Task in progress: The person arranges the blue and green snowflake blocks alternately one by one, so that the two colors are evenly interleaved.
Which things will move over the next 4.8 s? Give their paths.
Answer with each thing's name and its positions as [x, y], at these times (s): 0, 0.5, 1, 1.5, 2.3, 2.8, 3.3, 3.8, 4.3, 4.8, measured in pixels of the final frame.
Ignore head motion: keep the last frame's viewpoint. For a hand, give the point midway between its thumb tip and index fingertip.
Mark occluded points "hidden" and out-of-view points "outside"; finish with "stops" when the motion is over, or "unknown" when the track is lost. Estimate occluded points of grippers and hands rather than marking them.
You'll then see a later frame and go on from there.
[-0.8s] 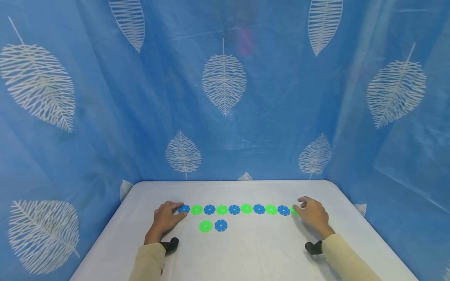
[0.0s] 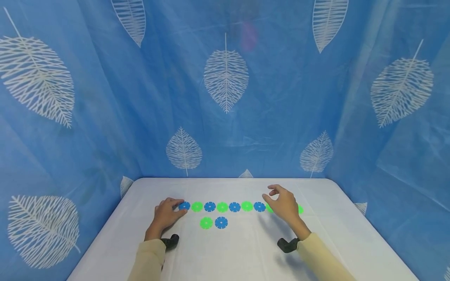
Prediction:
right hand: [268, 192] [249, 199] [230, 214] [224, 221] [222, 225] [223, 225] [222, 225] stops

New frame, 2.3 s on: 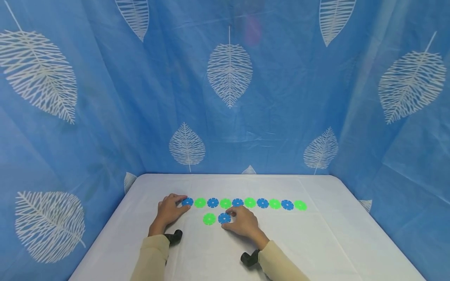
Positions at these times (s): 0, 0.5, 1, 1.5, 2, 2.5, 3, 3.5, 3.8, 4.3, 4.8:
blue snowflake block: [224, 219] [224, 219] [224, 218] [225, 219] [225, 219] [226, 215] [241, 208] [259, 199] [274, 192] [295, 188] [311, 192]
right hand: [225, 221] [225, 221] [225, 220] [225, 220] [225, 220] [227, 218] [242, 209] [260, 201] [275, 195] [298, 191] [313, 195]

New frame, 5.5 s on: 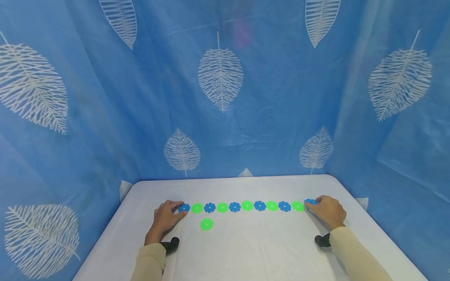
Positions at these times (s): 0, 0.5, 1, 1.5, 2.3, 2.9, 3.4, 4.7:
right hand: [316, 205] [316, 208] [316, 208] [299, 193] [261, 189] [240, 199] [220, 209] [207, 225]

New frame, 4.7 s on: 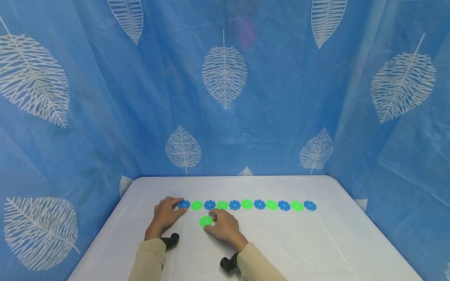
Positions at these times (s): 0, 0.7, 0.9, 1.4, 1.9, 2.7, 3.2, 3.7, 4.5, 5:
green snowflake block: [206, 222] [206, 221] [206, 222] [206, 222] [206, 223] [210, 220] [230, 202] [255, 189] [300, 189] [321, 200]
right hand: [207, 223] [207, 224] [207, 223] [208, 225] [207, 224] [212, 221] [232, 205] [256, 191] [303, 191] [326, 203]

